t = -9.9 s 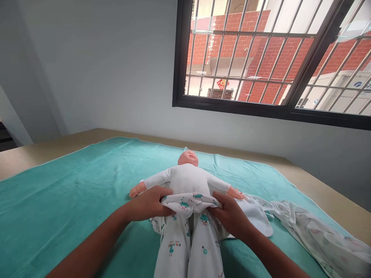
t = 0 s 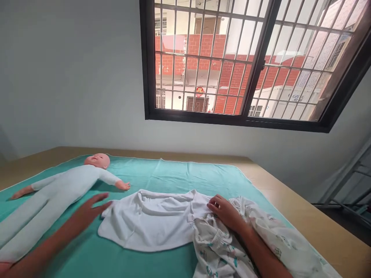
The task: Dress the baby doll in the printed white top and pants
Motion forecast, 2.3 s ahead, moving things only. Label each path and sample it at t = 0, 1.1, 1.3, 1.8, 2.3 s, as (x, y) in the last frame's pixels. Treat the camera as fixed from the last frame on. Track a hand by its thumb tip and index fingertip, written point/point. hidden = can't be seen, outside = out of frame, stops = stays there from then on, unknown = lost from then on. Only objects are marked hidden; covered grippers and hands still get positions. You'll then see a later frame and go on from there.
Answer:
white pants with teal print: (219, 251) (219, 251) (219, 251) (228, 273) (224, 273)
white top with teal print: (159, 220) (193, 229) (193, 228) (191, 236) (171, 211)
right hand: (210, 204)/(212, 208) (214, 206)/(214, 203) (213, 203)/(212, 206) (202, 228)/(203, 235) (218, 249)/(217, 236)

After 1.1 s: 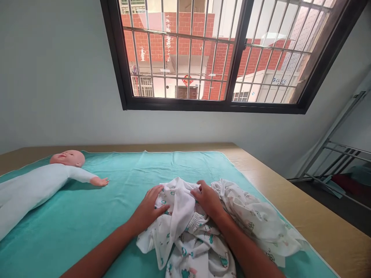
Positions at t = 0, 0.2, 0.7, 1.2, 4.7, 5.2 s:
white top with teal print: (173, 215) (171, 214) (165, 222) (148, 201) hidden hidden
left hand: (168, 202)/(168, 186) (167, 202)/(165, 186) (165, 204)/(167, 187) (137, 183)/(138, 183) unknown
right hand: (194, 191)/(195, 188) (191, 188)/(191, 191) (174, 213)/(176, 219) (193, 230)/(194, 219) (185, 218)/(177, 213) (255, 196)/(258, 201)

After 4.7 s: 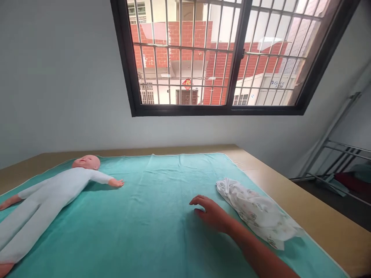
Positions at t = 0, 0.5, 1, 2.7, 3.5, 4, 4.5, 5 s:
white top with pale green print: (256, 211) (255, 209) (245, 154) (199, 136) (138, 167) (165, 197) (163, 190) (164, 189)
right hand: (197, 211)/(190, 208) (257, 191)/(260, 196) (277, 120)/(264, 122) outside/(225, 16) (219, 137)/(216, 139) (235, 139)/(228, 137) (204, 163)/(207, 162) (211, 166)/(214, 166)

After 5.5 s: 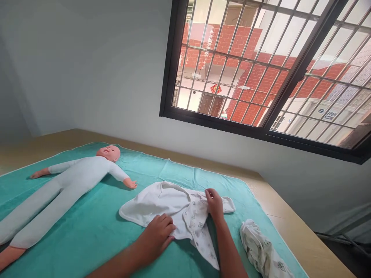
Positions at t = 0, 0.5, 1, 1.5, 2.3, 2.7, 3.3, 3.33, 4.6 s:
white top with pale green print: (174, 210) (170, 214) (170, 213) (171, 213) (172, 221) (171, 219) (170, 213) (170, 212) (182, 224)
left hand: (171, 238)/(174, 234) (174, 249)/(171, 250) (174, 257)/(174, 247) (176, 245)/(174, 250) (175, 251)/(174, 255) (176, 256)/(175, 258) (173, 247)/(175, 250) (173, 244)/(175, 248) (179, 258)/(177, 264)
right hand: (208, 193)/(206, 193) (194, 197)/(193, 197) (198, 262)/(200, 249) (208, 255)/(211, 254) (232, 246)/(224, 232) (204, 229)/(202, 223) (207, 192)/(208, 193) (206, 192)/(208, 193) (230, 235)/(231, 231)

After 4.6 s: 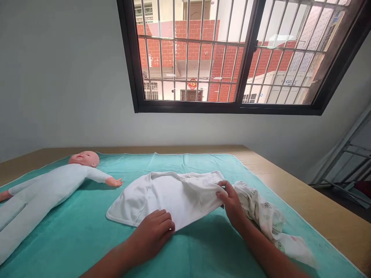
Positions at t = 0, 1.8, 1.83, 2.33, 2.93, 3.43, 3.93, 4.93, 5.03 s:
white top with pale green print: (171, 198) (172, 203) (173, 203) (172, 204) (173, 202) (171, 203) (167, 204) (164, 201) (164, 200)
right hand: (218, 193)/(218, 190) (207, 199)/(202, 197) (207, 199)/(202, 197) (206, 192)/(211, 201) (218, 195)/(224, 207) (213, 206)/(225, 214) (195, 217)/(190, 199) (147, 186)/(143, 186) (147, 184)/(143, 186)

